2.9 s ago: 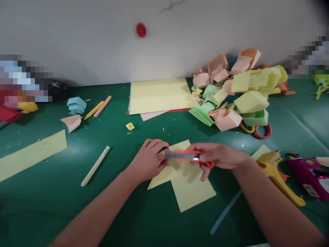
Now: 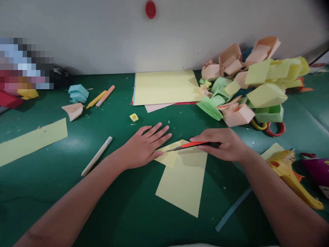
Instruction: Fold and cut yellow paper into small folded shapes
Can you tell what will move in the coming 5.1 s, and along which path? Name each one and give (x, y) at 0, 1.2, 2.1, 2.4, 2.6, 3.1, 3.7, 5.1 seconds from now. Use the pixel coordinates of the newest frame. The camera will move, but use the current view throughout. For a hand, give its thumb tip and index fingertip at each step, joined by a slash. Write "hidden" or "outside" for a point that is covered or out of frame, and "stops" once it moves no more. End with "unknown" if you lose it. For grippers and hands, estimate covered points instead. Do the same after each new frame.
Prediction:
orange and black utility knife: (194, 145) (192, 149) (191, 147) (192, 147) (192, 147) (189, 149) (188, 153) (187, 153)
yellow paper with folded triangular flap: (182, 174) (179, 158) (180, 154) (180, 152) (179, 153) (178, 155) stops
right hand: (200, 148)/(190, 140) (200, 151)/(190, 145) (199, 151)/(189, 144) (199, 150)/(189, 144) (200, 150)/(190, 144) (196, 153)/(185, 147) (198, 156)/(187, 150) (198, 156)/(185, 150)

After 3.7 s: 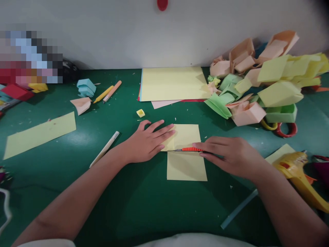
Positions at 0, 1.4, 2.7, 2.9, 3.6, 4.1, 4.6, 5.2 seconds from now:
left hand: (164, 145)/(177, 131) (165, 147)/(179, 138) stops

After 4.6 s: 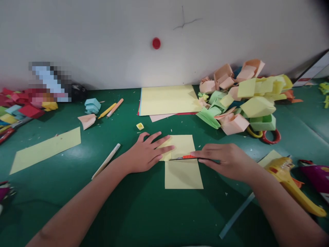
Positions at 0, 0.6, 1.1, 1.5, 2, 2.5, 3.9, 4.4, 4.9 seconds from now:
orange and black utility knife: (193, 157) (194, 157) (195, 157) (196, 157) (196, 156) (203, 146) (207, 133) (201, 137) (195, 142)
yellow paper with folded triangular flap: (180, 161) (181, 161) (181, 161) (181, 162) (181, 162) (181, 161) (185, 150) (182, 146) (182, 150)
right hand: (203, 159)/(190, 155) (203, 158)/(190, 154) (204, 158)/(191, 154) (204, 158)/(191, 154) (205, 158)/(192, 154) (209, 149)/(201, 141) (211, 137)/(206, 129) (207, 140)/(200, 132) (201, 144)/(194, 137)

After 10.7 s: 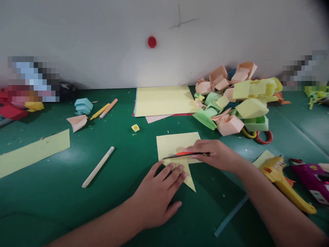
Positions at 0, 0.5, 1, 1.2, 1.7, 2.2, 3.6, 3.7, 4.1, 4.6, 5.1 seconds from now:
orange and black utility knife: (187, 154) (187, 154) (188, 154) (189, 154) (189, 154) (191, 154) (194, 154) (195, 154) (196, 155) (197, 154) (199, 154)
right hand: (192, 155)/(182, 151) (193, 155)/(184, 151) (194, 155)/(185, 151) (194, 155)/(185, 151) (196, 155)/(185, 151) (197, 154)/(187, 151) (202, 155)/(191, 151) (202, 155)/(191, 151) (203, 156)/(191, 151) (205, 156)/(193, 152) (205, 155)/(195, 152)

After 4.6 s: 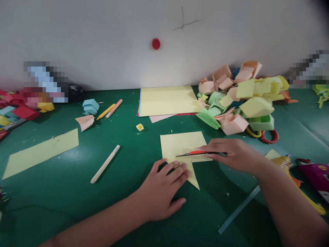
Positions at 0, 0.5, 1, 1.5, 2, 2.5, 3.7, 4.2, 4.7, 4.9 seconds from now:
orange and black utility knife: (200, 152) (202, 153) (204, 152) (205, 152) (206, 152) (209, 151) (213, 151) (215, 151) stops
right hand: (209, 154)/(197, 150) (209, 154)/(199, 150) (211, 153)/(200, 149) (212, 154)/(201, 149) (212, 155)/(201, 149) (215, 154)/(204, 150) (219, 154)/(209, 148) unknown

